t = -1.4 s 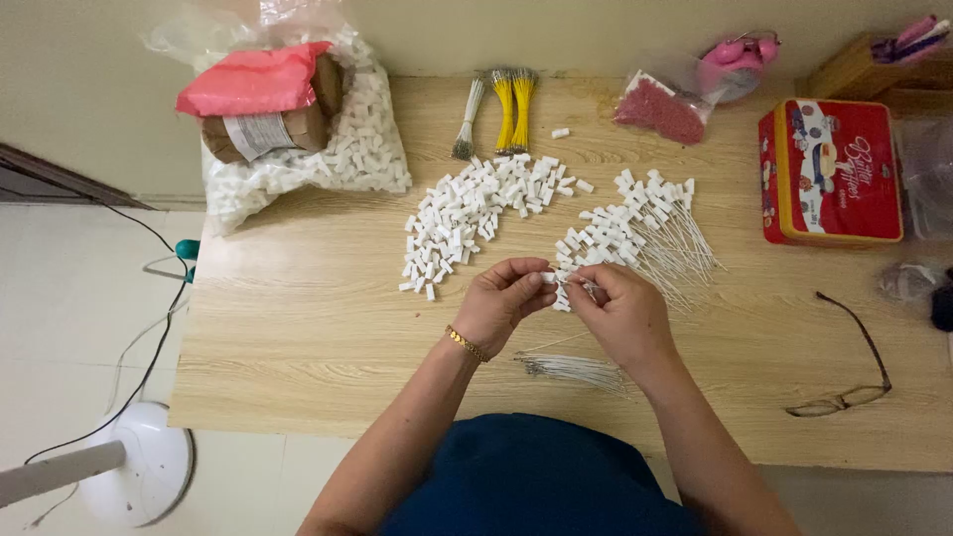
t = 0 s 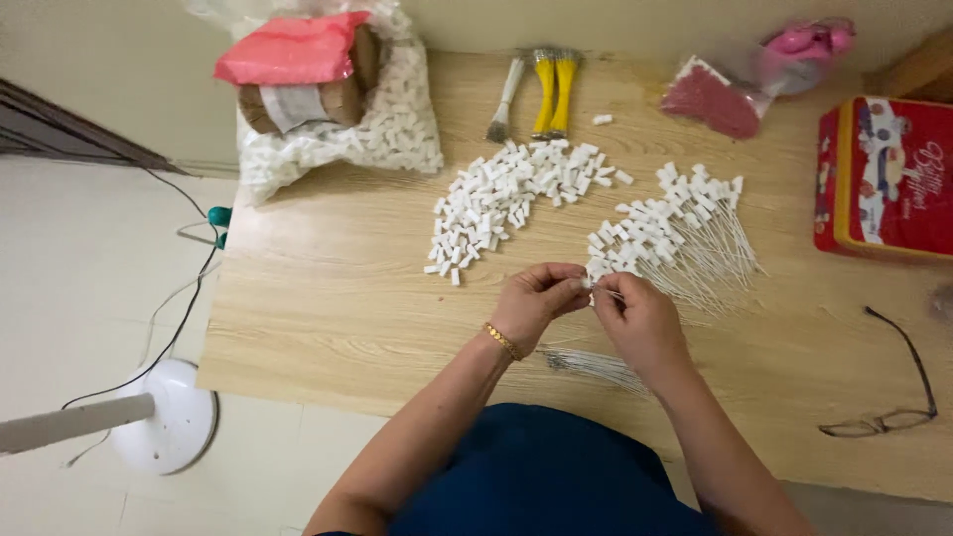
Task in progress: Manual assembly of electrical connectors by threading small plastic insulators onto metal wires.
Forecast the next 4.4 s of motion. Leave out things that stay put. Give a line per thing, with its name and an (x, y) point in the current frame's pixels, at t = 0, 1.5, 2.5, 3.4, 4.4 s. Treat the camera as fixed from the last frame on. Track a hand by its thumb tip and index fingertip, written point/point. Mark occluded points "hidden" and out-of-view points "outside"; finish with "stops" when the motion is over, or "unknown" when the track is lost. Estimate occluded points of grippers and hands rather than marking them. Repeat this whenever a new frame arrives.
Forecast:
white plastic insulator: (587, 281) (581, 275) (561, 272) (562, 273) hidden
few white metal-tipped wires: (609, 292) (611, 286) (610, 280) (590, 279) (615, 298)
left hand: (578, 285)/(578, 272) (573, 272)/(572, 271) (546, 250)/(562, 262) (551, 249)/(561, 265) (435, 286)/(430, 280)

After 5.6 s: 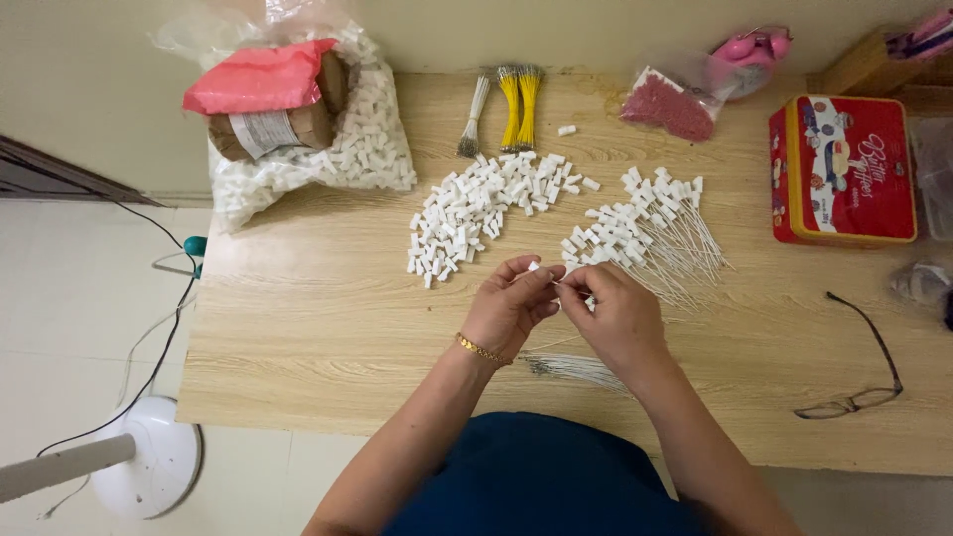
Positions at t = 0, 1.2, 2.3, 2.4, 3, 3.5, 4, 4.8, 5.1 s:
white plastic insulator: hidden hidden (516, 284) (530, 286) (539, 285) (542, 288) (544, 289) (547, 293) (553, 299)
left hand: (543, 271)/(534, 260) (531, 291)/(510, 272) (510, 291)/(508, 280) (519, 287)/(523, 277) (524, 283)/(536, 275) (527, 283)/(539, 276) (527, 282)/(539, 278) (532, 282)/(541, 280) (530, 298)/(526, 282)
right hand: (563, 291)/(568, 293) (583, 300)/(584, 298) (566, 300)/(566, 295) (565, 294)/(564, 288) (563, 299)/(567, 294) (561, 296)/(564, 292) (561, 299)/(566, 298) (560, 304)/(563, 308) (567, 312)/(568, 308)

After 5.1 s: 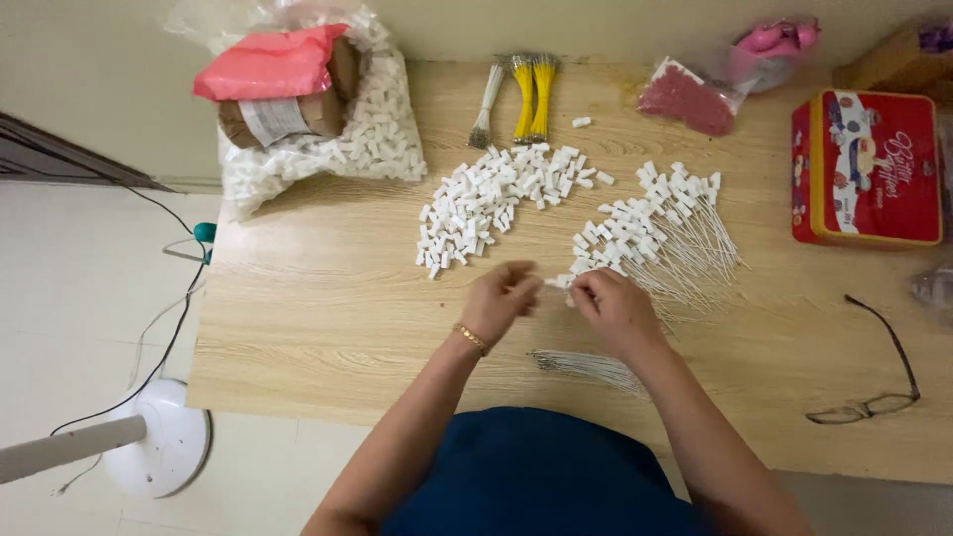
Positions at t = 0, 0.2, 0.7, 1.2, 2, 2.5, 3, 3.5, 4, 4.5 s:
white plastic insulator: hidden hidden hidden hidden hidden hidden hidden hidden (460, 259) (532, 254)
bunch of white metal-tipped wires: (587, 365) (587, 365) (562, 354) (571, 316) (612, 307) (660, 286) (535, 302) (550, 285) (487, 256) (541, 285)
thin bunch of white wires: hidden hidden hidden (559, 350) (580, 359) (557, 343) (528, 343) stops
left hand: (537, 280)/(533, 264) (473, 270)/(454, 267) (454, 261)/(444, 254) (457, 263)/(443, 251) (559, 364)/(570, 331) (542, 340)/(542, 338) (531, 269)/(545, 253) (433, 274)/(420, 268) (467, 263)/(467, 242) (518, 241)/(520, 242)
right hand: (575, 295)/(576, 291) (593, 300)/(590, 295) (551, 361)/(560, 351) (564, 320)/(561, 313) (607, 289)/(597, 296) (652, 274)/(637, 275) (548, 312)/(552, 318) (573, 303)/(576, 304) (531, 269)/(539, 279) (554, 282)/(560, 271)

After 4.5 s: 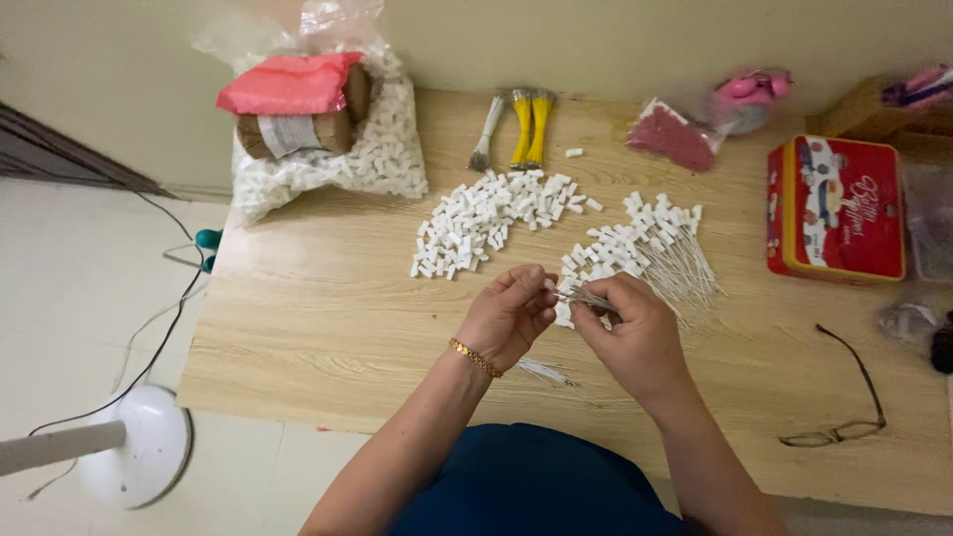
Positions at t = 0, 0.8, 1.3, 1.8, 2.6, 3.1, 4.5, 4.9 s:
bunch of white metal-tipped wires: (591, 301) (593, 301) (572, 304) (594, 305) (602, 299) (601, 298) (574, 313) (602, 309)
left hand: (536, 271)/(537, 272) (548, 274)/(541, 293) (549, 288)/(539, 299) (457, 282)/(450, 275) (545, 278)/(542, 268) (548, 280)/(552, 263) (549, 306)/(546, 294) (477, 266)/(457, 246)
right hand: (571, 310)/(578, 300) (576, 311)/(576, 302) (560, 315)/(564, 312) (591, 308)/(591, 309) (577, 309)/(577, 301) (579, 305)/(583, 303) (568, 320)/(578, 326) (601, 316)/(598, 309)

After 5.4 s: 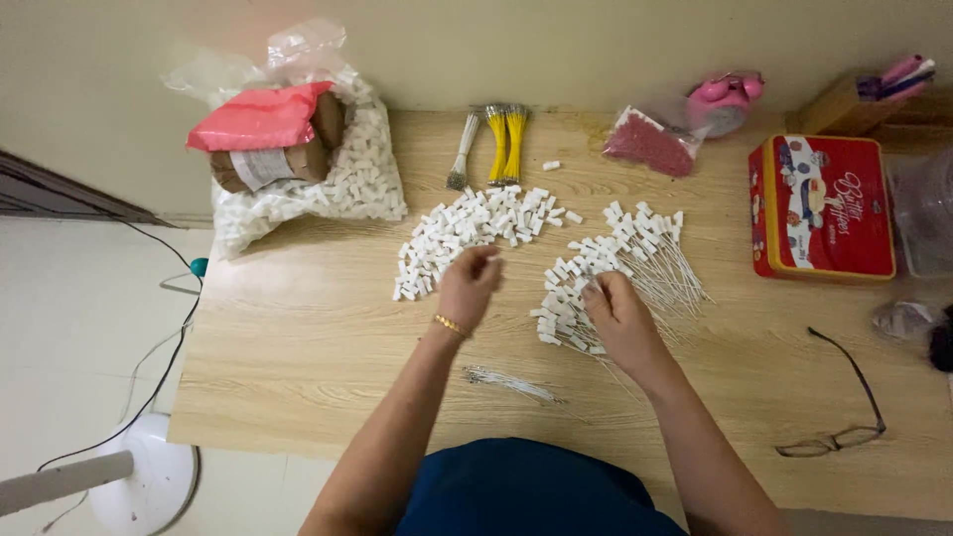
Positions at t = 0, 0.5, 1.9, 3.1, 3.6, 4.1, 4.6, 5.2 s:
white plastic insulator: hidden (561, 287) (550, 289) (555, 308) hidden hidden hidden hidden
bunch of white metal-tipped wires: (599, 289) (580, 299) (585, 297) (575, 313) (591, 298) (594, 293) (591, 298) (590, 303)
left hand: (499, 266)/(497, 253) (552, 287)/(552, 280) (538, 279)/(537, 279) (545, 298)/(538, 298) (456, 289)/(450, 280) (549, 290)/(546, 274) (553, 289)/(556, 282) (534, 277)/(540, 273)
right hand: (589, 289)/(589, 293) (566, 304)/(563, 306) (570, 303)/(573, 301) (566, 320)/(575, 318) (583, 305)/(584, 294) (569, 301)/(570, 297) (573, 303)/(569, 304) (574, 307)/(577, 303)

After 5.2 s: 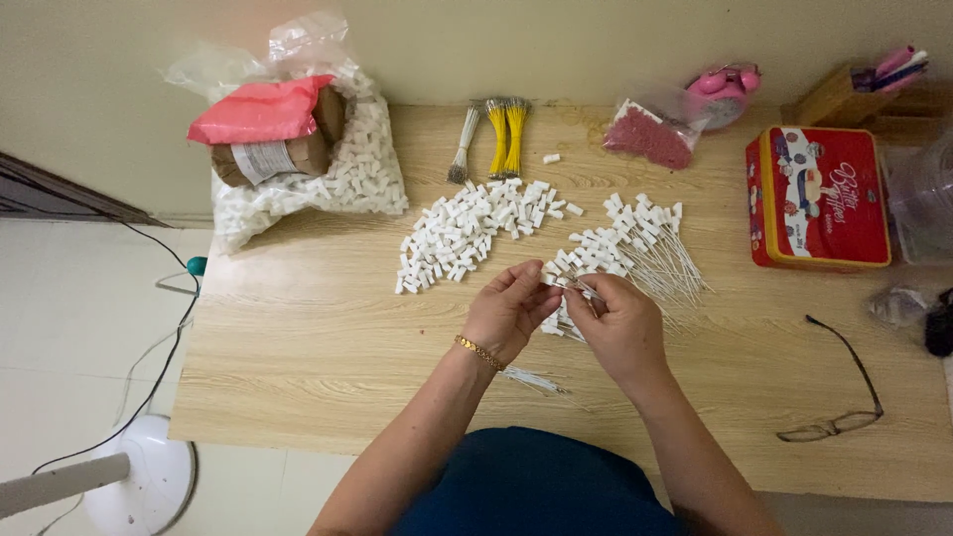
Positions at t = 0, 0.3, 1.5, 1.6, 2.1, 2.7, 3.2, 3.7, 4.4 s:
bunch of white metal-tipped wires: (587, 292) (586, 293) (590, 305) (588, 299) (585, 290) (589, 296) (578, 298) (580, 318) (577, 305)
left hand: (531, 269)/(536, 266) (532, 269)/(536, 268) (462, 292)/(449, 283) (456, 291)/(447, 282) (526, 282)/(531, 279) (522, 269)/(539, 275) (530, 273)/(541, 284) (494, 298)/(484, 288) (476, 298)/(466, 283)
right hand: (570, 296)/(574, 293) (567, 295)/(573, 291) (586, 311)/(588, 305) (584, 308)/(583, 301) (567, 291)/(565, 290) (568, 300)/(570, 299) (564, 304)/(566, 299) (576, 326)/(574, 320) (560, 313)/(559, 304)

